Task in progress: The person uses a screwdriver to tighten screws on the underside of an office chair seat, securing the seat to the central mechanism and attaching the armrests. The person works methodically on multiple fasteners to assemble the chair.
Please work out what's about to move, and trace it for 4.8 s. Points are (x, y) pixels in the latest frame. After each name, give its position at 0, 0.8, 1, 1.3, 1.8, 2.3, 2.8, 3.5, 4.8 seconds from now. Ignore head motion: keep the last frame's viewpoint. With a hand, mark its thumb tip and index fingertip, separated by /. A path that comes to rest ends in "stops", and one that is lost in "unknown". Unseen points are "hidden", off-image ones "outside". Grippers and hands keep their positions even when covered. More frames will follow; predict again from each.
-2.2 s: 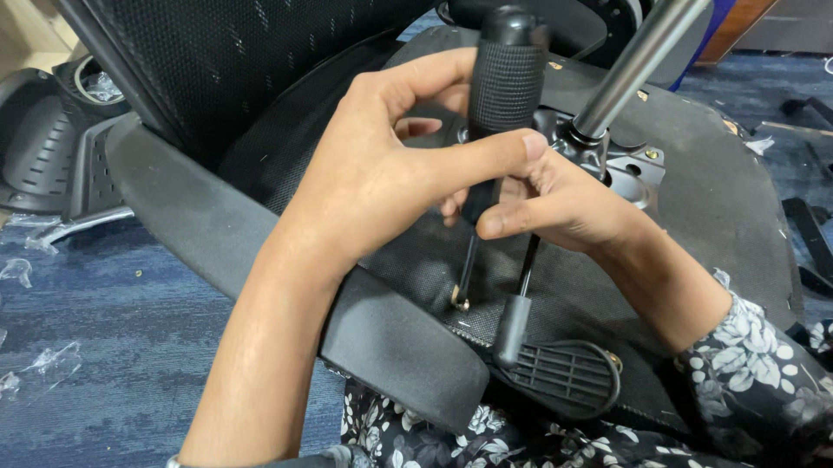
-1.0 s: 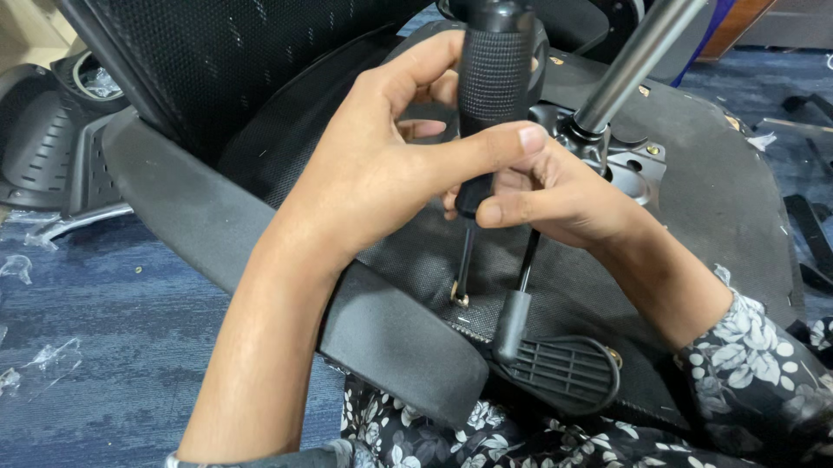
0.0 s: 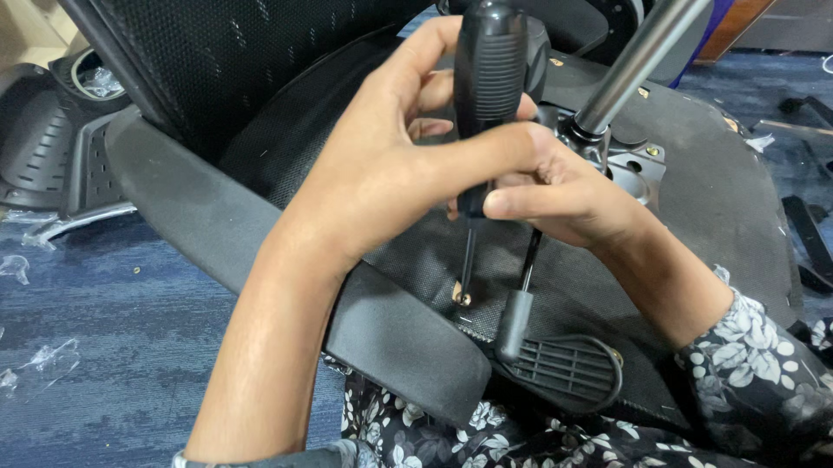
black-handled screwdriver: (484, 138) (492, 140) (492, 137) (463, 138) (473, 136) (475, 142) (477, 142) (483, 146) (498, 141)
left hand: (524, 149)/(509, 60) (538, 152)/(510, 33) (520, 147)/(517, 45) (531, 152)/(522, 43) (520, 141)/(524, 52) (529, 150)/(522, 50) (542, 153)/(536, 54) (532, 165)/(514, 63) (533, 155)/(504, 77)
right hand: (493, 206)/(450, 178) (489, 215)/(456, 184) (499, 217)/(453, 144) (486, 199)/(459, 177) (489, 212)/(455, 163) (489, 220)/(457, 167) (491, 224)/(453, 172) (494, 231)/(459, 186) (509, 211)/(470, 189)

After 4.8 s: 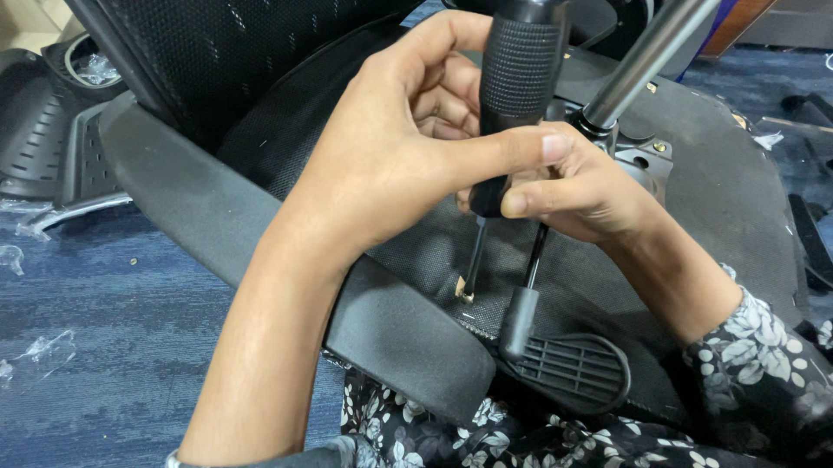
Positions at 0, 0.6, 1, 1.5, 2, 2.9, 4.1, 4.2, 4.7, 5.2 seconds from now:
black-handled screwdriver: (505, 133) (521, 138) (513, 129) (509, 129) (500, 132) (516, 127) (711, 138) (729, 134) (713, 180) outside
black chair seat with metal mechanism: (594, 212) (594, 212) (594, 212) (594, 212) (594, 212) (594, 212) (594, 212) (594, 212) (594, 212) (576, 199)
brass screw: (469, 296) (468, 296) (468, 295) (466, 297) (468, 295) (469, 294) (460, 275) stops
brass screw: hidden hidden hidden hidden hidden hidden (648, 218) (648, 218) (653, 210) (777, 192)
left hand: (542, 147)/(513, 66) (551, 152)/(551, 34) (535, 148)/(540, 40) (518, 165)/(536, 98) (526, 142)/(518, 78) (522, 152)/(545, 93) (419, 120)/(441, 110) (419, 118)/(442, 112) (429, 99)/(446, 106) (439, 117)/(443, 109)
right hand: (514, 205)/(474, 182) (514, 223)/(470, 179) (524, 193)/(480, 182) (509, 206)/(473, 151) (509, 198)/(465, 170) (500, 210)/(471, 155) (725, 141)/(701, 157) (684, 172)/(695, 171) (679, 222)/(706, 213) (790, 195)/(786, 205)

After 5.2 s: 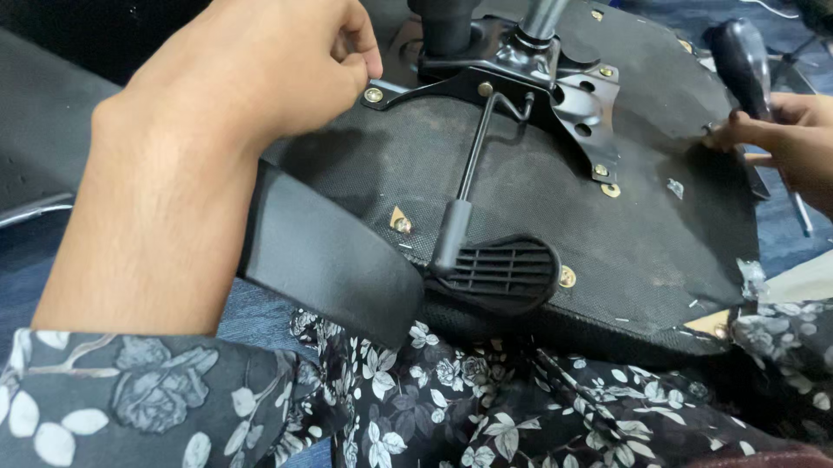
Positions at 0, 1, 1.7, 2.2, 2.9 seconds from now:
black-handled screwdriver: (760, 114) (729, 118) (726, 137) (738, 123) (742, 110)
black chair seat with metal mechanism: (518, 143) (525, 58) (476, 126) (506, 162) (614, 144)
left hand: (359, 61)/(364, 53) (511, 161)/(518, 164) (279, 57)/(288, 38) outside (629, 181)/(632, 169)
right hand: (721, 131)/(718, 142) (702, 123)/(693, 129) (702, 137)/(695, 149) (712, 125)/(709, 132) (709, 122)/(716, 124)

